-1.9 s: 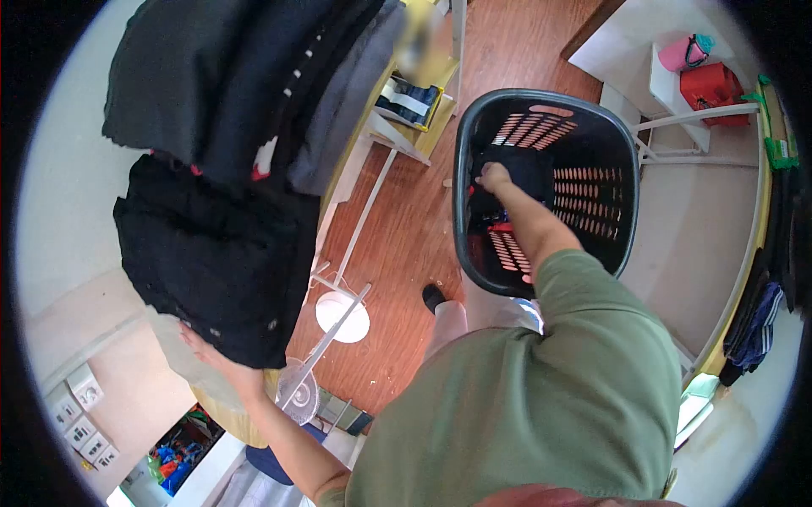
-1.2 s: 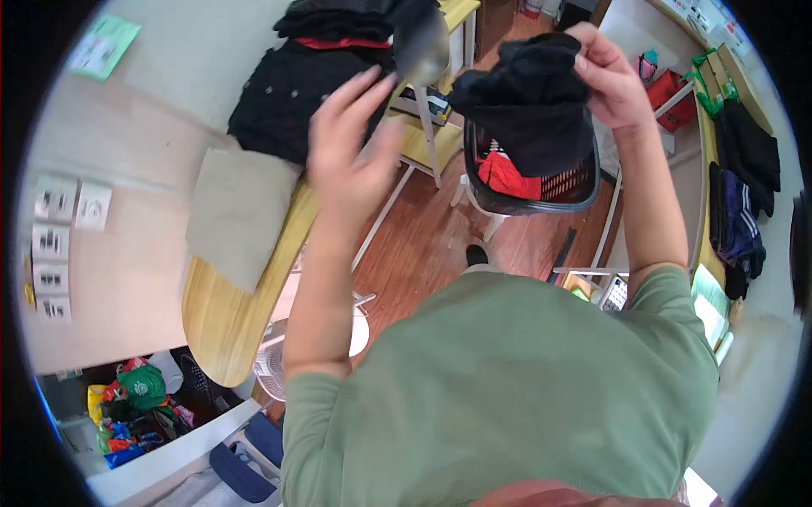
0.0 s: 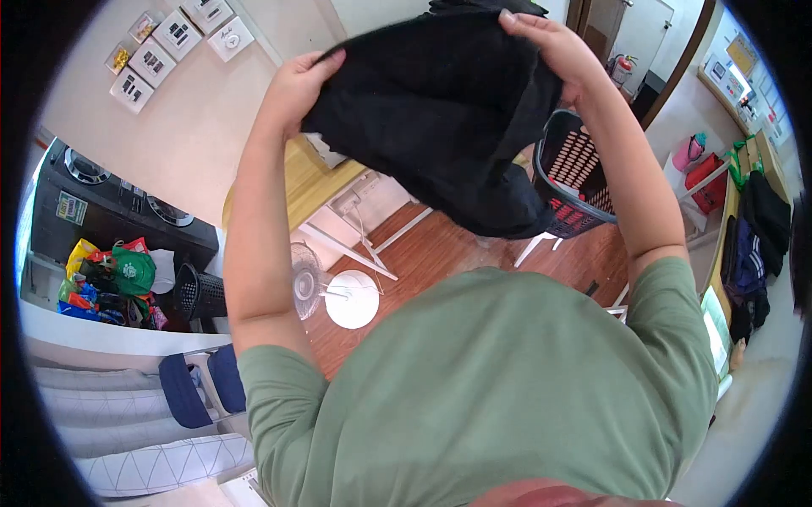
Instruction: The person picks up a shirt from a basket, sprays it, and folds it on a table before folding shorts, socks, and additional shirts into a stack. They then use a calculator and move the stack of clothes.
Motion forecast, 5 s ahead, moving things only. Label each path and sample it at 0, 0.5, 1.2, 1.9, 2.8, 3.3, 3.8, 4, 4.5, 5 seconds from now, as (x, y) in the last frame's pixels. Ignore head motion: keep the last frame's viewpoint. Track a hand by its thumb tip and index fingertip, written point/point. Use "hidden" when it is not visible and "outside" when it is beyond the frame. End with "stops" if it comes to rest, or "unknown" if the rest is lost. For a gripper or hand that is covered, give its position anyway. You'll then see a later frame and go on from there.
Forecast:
black t-shirt: (438, 114) (446, 163) (460, 171) (401, 181) (448, 171) (442, 184) (427, 196) (454, 185) (451, 172) (397, 197)
left hand: (345, 55)/(350, 67) (406, 103)/(402, 100) (459, 153)/(468, 150) (311, 182)/(292, 174) (462, 188)/(459, 174) (383, 100)/(370, 118) (459, 166)/(459, 159) (459, 168)/(464, 161) (436, 245)/(428, 223) (235, 183)/(253, 175)
right hand: (505, 20)/(492, 31) (472, 121)/(471, 116) (462, 96)/(465, 109) (517, 178)/(499, 180) (413, 226)/(409, 215) (475, 213)/(460, 174) (411, 221)/(411, 199) (427, 171)/(437, 164) (394, 241)/(402, 229) (510, 150)/(521, 151)

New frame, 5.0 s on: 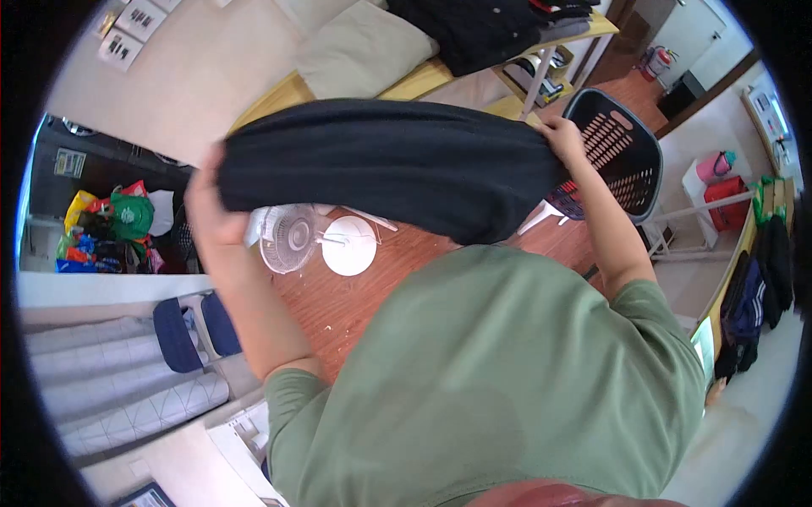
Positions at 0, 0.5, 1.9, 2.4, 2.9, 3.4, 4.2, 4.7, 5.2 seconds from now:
black t-shirt: (400, 162) (399, 139) (315, 149) (376, 146) (437, 154) (470, 160) (496, 24) (506, 8) (323, 84)
blue spray bottle: hidden hidden hidden hidden hidden (562, 192) (588, 83) (588, 131) outside
left hand: (216, 147)/(237, 135) outside (116, 115)/(111, 94) (155, 190)/(154, 174) unknown
right hand: (533, 124)/(544, 126) (455, 72)/(453, 61) outside (613, 6)/outside unknown

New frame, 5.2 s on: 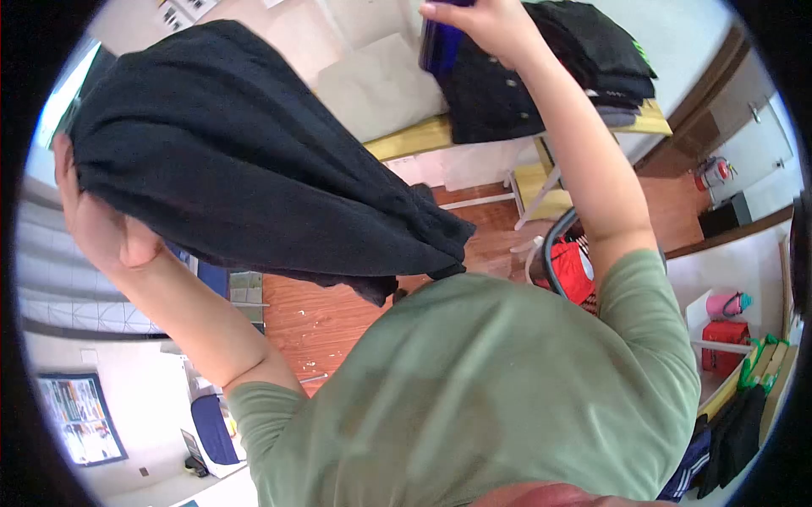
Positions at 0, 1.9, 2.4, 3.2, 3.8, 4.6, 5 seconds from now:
black t-shirt: (247, 171) (233, 152) (267, 145) (240, 137) (190, 94) (295, 133) (302, 130)
blue spray bottle: (440, 35) (390, 17) stops
left hand: (65, 159)/(94, 116) (117, 212)/(133, 167) (179, 197)/(192, 190) (143, 190)/(153, 183) (126, 181)/(128, 169) (235, 119)/(243, 116) (307, 106)/(309, 91)
right hand: (430, 8)/outside (337, 89)/(346, 87) outside outside outside (348, 58)/(363, 52) (378, 66)/(370, 56)

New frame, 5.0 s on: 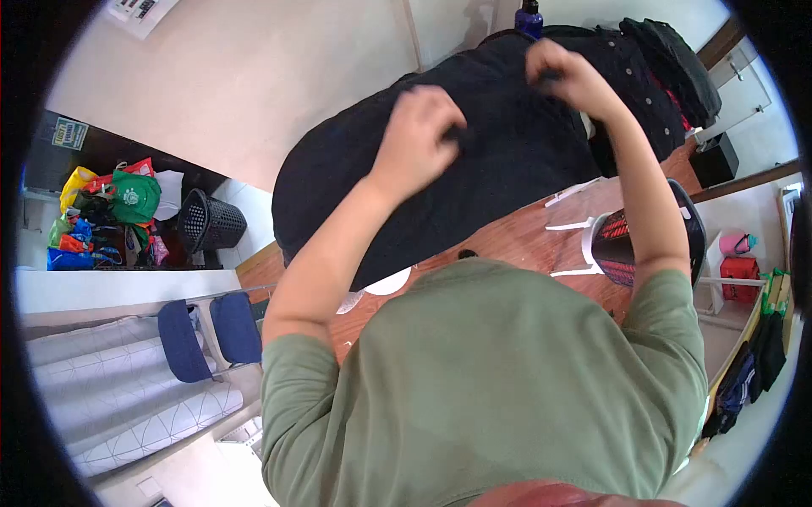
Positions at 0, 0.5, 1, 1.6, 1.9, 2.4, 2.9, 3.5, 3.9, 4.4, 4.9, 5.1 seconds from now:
black t-shirt: (438, 171) (419, 171) (397, 170) (391, 154) (411, 177) (426, 173) (422, 186) (391, 205) (341, 242) (411, 195) (524, 180) (508, 155)
left hand: (451, 137)/(453, 113) (277, 190)/(302, 194) (245, 174)/(256, 171) (188, 196)/(201, 183) (233, 276)/(227, 269) (468, 137)/(470, 109) (256, 231)/(259, 230) (278, 242)/(306, 232) (239, 283)/(214, 236) (308, 233)/(293, 224) (519, 158)/(498, 104) (456, 155)/(438, 139)
right hand: (539, 85)/(528, 70) (459, 53)/(469, 47) (460, 15)/(468, 10) outside (542, 56)/(527, 35) (551, 97)/(541, 69) (550, 50)/(554, 39) (464, 109)/(463, 88) (412, 166)/(405, 167) (390, 192)/(391, 160) (561, 103)/(523, 119) (542, 142)/(538, 111)

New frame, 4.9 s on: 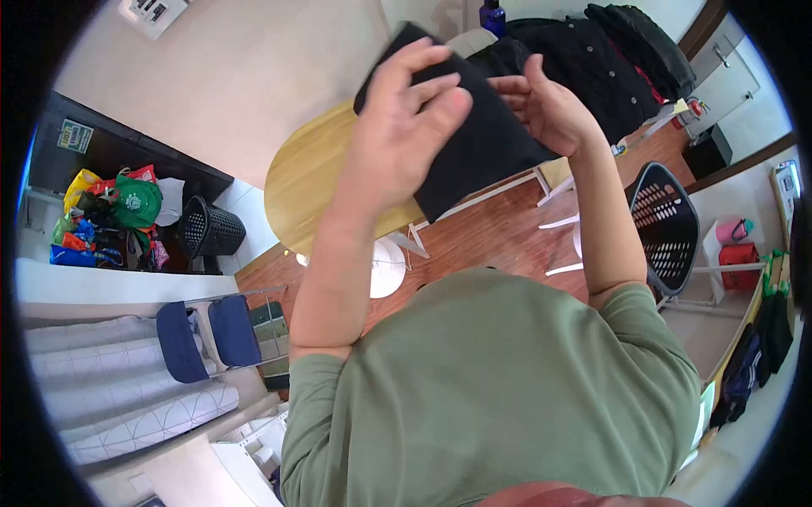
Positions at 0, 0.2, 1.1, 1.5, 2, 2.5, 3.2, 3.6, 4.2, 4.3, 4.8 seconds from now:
black t-shirt: (469, 133) (468, 127) (645, 67) (615, 82) (590, 74) stops
red shorts with black stripes: hidden hidden hidden hidden (680, 205) (602, 246) (704, 209) (736, 285) (723, 385) (728, 385) (725, 354)
left hand: (443, 98)/(429, 64) (413, 124)/(399, 114) (586, 81)/(583, 25) (544, 49)/(588, 57) (605, 58)/(603, 55) (574, 51)/(566, 44) (719, 167)/(729, 157) (714, 169)/(717, 164) (776, 371)/(781, 353) (770, 372)/(781, 355) (734, 349)/(749, 340)
right hand: (508, 71)/(480, 94) (503, 116)/(501, 91) (675, 65)/(651, 45) (648, 117)/(653, 117) (670, 126)/(662, 107) (603, 221)/(615, 220) (727, 224)/(724, 214) (781, 342)/(786, 340) (771, 389)/(775, 362) unknown

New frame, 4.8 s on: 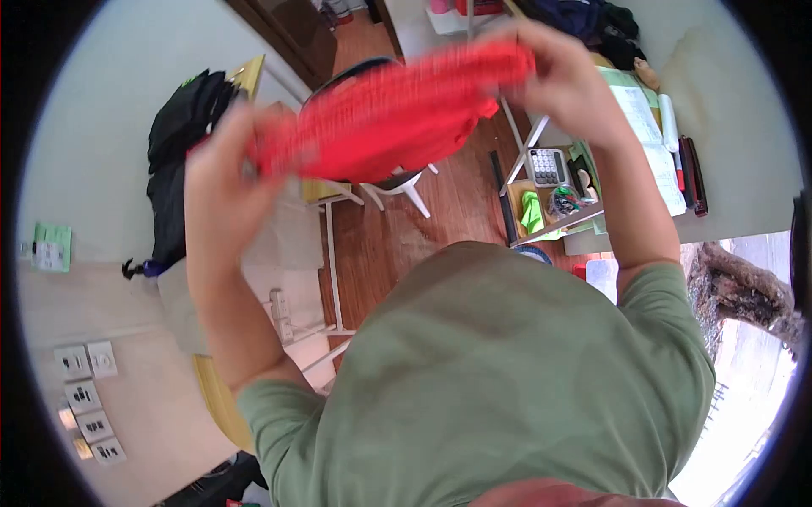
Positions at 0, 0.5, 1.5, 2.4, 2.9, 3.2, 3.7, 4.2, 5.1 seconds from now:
red shorts with black stripes: (387, 117) (440, 230) (619, 57) (610, 86) (610, 86) (610, 86) (610, 86) (610, 86) hidden
black plastic laundry basket: (368, 120) (368, 120) (368, 120) (368, 120) (368, 120) (368, 120) (368, 120) (365, 118) (406, 459)
left hand: (304, 158)/(290, 124) (384, 229)/(400, 233) (563, 10)/(598, 2) (347, 150)/(351, 143) (346, 249)/(349, 241) (335, 281)/(335, 274) (311, 284)/(310, 279) (315, 276)/(311, 269) (461, 456)/(456, 453)
right hand: (489, 96)/(474, 57) (488, 202)/(477, 214) (667, 106)/(672, 85) (541, 99)/(535, 75) (365, 175)/(356, 156) (336, 128)/(330, 119) (384, 169)/(386, 166) (388, 170)/(378, 159) (429, 433)/(427, 438)

